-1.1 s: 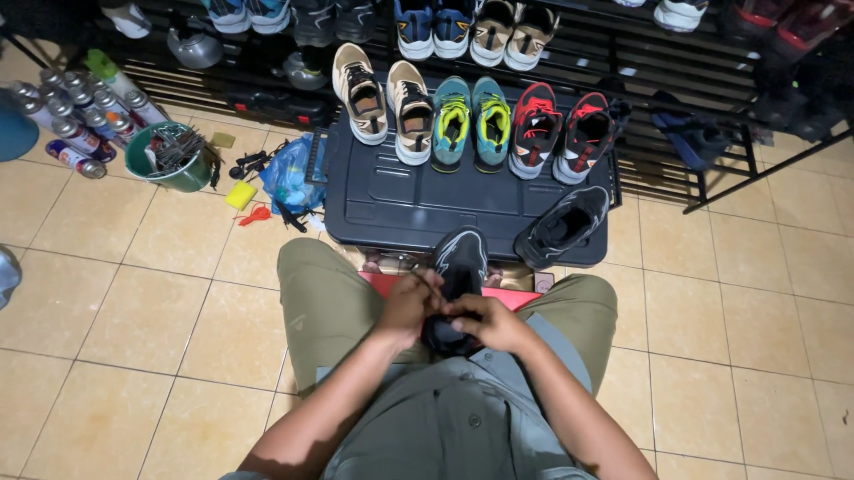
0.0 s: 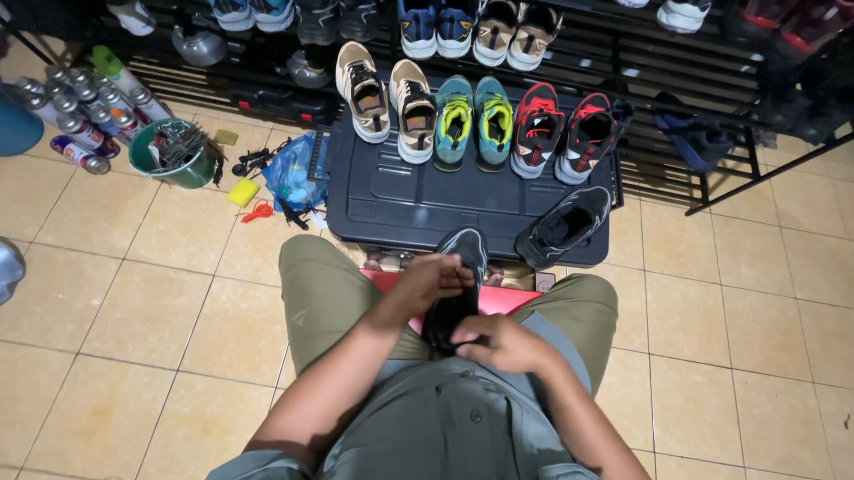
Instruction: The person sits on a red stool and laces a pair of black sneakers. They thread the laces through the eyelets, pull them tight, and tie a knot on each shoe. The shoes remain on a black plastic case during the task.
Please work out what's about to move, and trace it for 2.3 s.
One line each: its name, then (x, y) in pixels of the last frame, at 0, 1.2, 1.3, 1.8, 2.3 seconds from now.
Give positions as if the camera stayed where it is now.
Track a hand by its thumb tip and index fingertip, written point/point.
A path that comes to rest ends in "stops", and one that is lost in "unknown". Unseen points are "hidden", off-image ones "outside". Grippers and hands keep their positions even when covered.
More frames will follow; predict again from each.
left hand: (461, 258)/(457, 265) (458, 281)/(460, 275) (458, 282)/(460, 274) (460, 279)/(462, 274) (458, 265)/(451, 273)
right hand: (459, 352)/(452, 340) (494, 280)/(482, 269) (473, 284)/(469, 282) (474, 273)/(471, 264) (468, 272)/(465, 265)

